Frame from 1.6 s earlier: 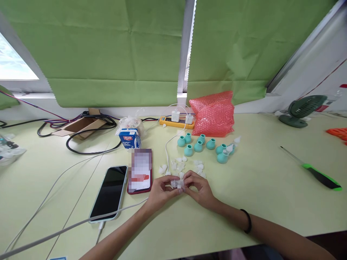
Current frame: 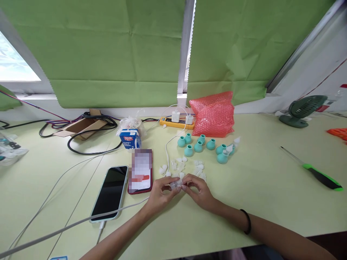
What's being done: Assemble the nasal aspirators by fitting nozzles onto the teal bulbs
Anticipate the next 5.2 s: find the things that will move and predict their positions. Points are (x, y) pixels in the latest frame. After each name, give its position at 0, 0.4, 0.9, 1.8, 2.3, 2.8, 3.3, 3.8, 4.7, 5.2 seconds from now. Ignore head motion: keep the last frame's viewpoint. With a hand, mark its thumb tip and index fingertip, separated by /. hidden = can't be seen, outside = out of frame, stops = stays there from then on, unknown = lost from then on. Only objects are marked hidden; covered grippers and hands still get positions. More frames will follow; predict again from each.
teal bulb: (189, 151) (189, 151) (187, 152) (180, 176) (174, 178) (168, 184) (169, 188) (171, 189) (160, 182) (162, 189)
clear plastic nozzle base: (176, 185) (174, 183) (173, 179) (177, 184) (181, 185) (183, 178) (184, 182) (181, 182) (171, 174) (168, 179)
left hand: (181, 188)/(181, 181) (180, 186)/(178, 178) (176, 183)/(170, 176) (180, 189)/(181, 180) (181, 192)/(177, 180) (173, 187)/(174, 178) (180, 190)/(178, 182) (179, 189)/(176, 182) (169, 179)/(169, 177) (168, 180)/(171, 178)
right hand: (183, 187)/(182, 187) (190, 181)/(188, 175) (189, 154)/(187, 153) (186, 179)/(188, 178) (185, 183)/(186, 181) (188, 184)/(186, 175) (187, 187)/(184, 178) (184, 184)/(182, 179) (178, 191)/(176, 176) (190, 180)/(183, 175)

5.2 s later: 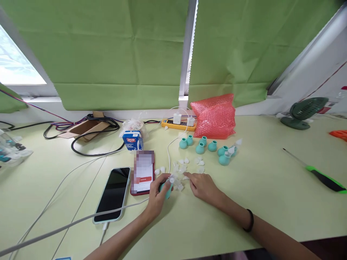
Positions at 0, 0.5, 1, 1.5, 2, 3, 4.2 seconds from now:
teal bulb: (165, 190) (171, 191) (178, 196) (177, 197) (213, 158) stops
clear plastic nozzle base: (172, 181) (179, 186) (185, 193) (184, 193) (196, 178) (216, 153) (216, 153)
white cone nozzle tip: (186, 176) (190, 179) (192, 191) (191, 189) (201, 174) (219, 148) (219, 148)
left hand: (172, 181)/(174, 179) (181, 188)/(181, 190) (187, 200)/(184, 194) (186, 199)/(186, 190) (159, 174)/(166, 163) (165, 176)/(171, 174) (175, 187)/(177, 190)
right hand: (193, 181)/(186, 176) (189, 186)/(188, 179) (193, 199)/(194, 195) (191, 196)/(195, 192) (214, 149)/(219, 153) (190, 174)/(186, 173) (188, 177)/(182, 172)

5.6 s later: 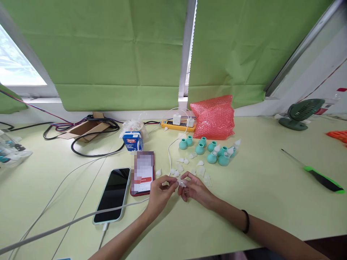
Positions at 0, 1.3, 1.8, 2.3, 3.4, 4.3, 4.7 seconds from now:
clear plastic nozzle base: (182, 183) (181, 184) (184, 183) (181, 185) (180, 186) (192, 179) (193, 175)
left hand: (178, 183)/(178, 183) (175, 187)/(179, 182) (176, 188)/(184, 182) (182, 186)/(181, 176) (185, 190)/(182, 184) (178, 190)/(183, 179) (177, 190)/(183, 184)
right hand: (183, 180)/(183, 181) (184, 178)/(184, 183) (184, 178)/(185, 183) (184, 182)/(183, 183) (184, 184)/(183, 182) (193, 178)/(193, 177) (189, 177)/(189, 173)

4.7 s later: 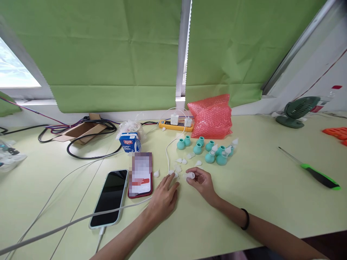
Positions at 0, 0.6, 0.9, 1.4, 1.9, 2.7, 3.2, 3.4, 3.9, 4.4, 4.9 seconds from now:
teal bulb: (198, 149) (198, 149) (198, 149) (198, 149) (198, 149) (198, 149) (196, 150) (196, 150) (194, 175) (195, 183) (195, 187)
clear plastic nozzle base: (190, 176) (189, 175) (191, 174) (194, 168) (183, 184) (178, 184) (177, 182) (178, 183) (181, 183) (181, 183) (181, 186)
left hand: (175, 191)/(181, 185) (177, 193)/(184, 183) (177, 193)/(185, 185) (176, 189)/(181, 183) (179, 188)/(181, 177) (178, 187)/(181, 180) (175, 184)/(179, 180) (178, 186)/(180, 182) (177, 184)/(180, 180) (180, 185)/(178, 181) (182, 189)/(180, 185)
right hand: (187, 178)/(187, 174) (187, 175)/(187, 175) (188, 174)/(189, 172) (190, 171)/(197, 169) (185, 181)/(182, 178) (200, 162)/(197, 158) (200, 147)/(197, 147) (201, 147)/(198, 146) (198, 176)/(199, 171) (191, 188)/(185, 179) (188, 191)/(186, 183)

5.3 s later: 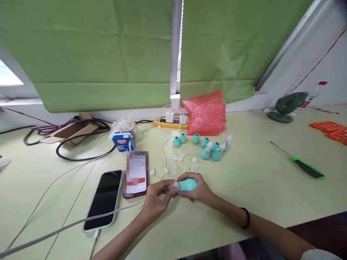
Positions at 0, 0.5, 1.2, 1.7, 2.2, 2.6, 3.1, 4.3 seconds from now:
teal bulb: (188, 185) (193, 181) (198, 171) (194, 180) (192, 182) (193, 180) (214, 166) hidden
clear plastic nozzle base: (176, 186) (179, 181) (185, 171) (183, 184) (180, 186) (180, 184) (216, 160) hidden
white cone nozzle tip: hidden hidden (178, 185) (176, 185) (174, 187) (173, 184) (217, 155) (218, 154)
left hand: (176, 191)/(177, 184) (176, 193)/(177, 176) (178, 190)/(180, 191) (178, 189)/(178, 186) (176, 190)/(176, 189) (177, 189)/(177, 184) (176, 190)/(181, 188) (188, 207)/(193, 194)
right hand: (179, 194)/(178, 183) (184, 186)/(183, 178) (188, 177)/(187, 170) (186, 189)/(183, 181) (183, 191)/(181, 183) (185, 189)/(182, 182) (214, 166)/(217, 158) (204, 172)/(202, 167)

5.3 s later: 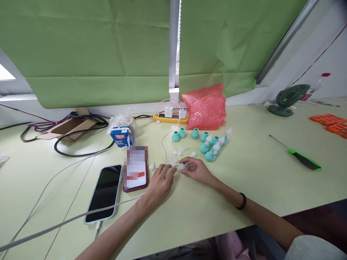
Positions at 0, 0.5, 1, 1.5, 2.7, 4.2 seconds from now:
clear plastic nozzle base: (182, 167) (183, 163) (180, 173) (182, 171) (181, 174) (179, 179)
left hand: (172, 177)/(179, 170) (173, 170)/(176, 172) (176, 178)/(178, 175) (176, 181)/(182, 175) (177, 177)/(178, 166) (178, 179)/(179, 176)
right hand: (182, 170)/(180, 164) (185, 171)/(182, 159) (181, 177)/(179, 169) (182, 176)/(185, 170) (181, 180)/(189, 174) (179, 186)/(181, 175)

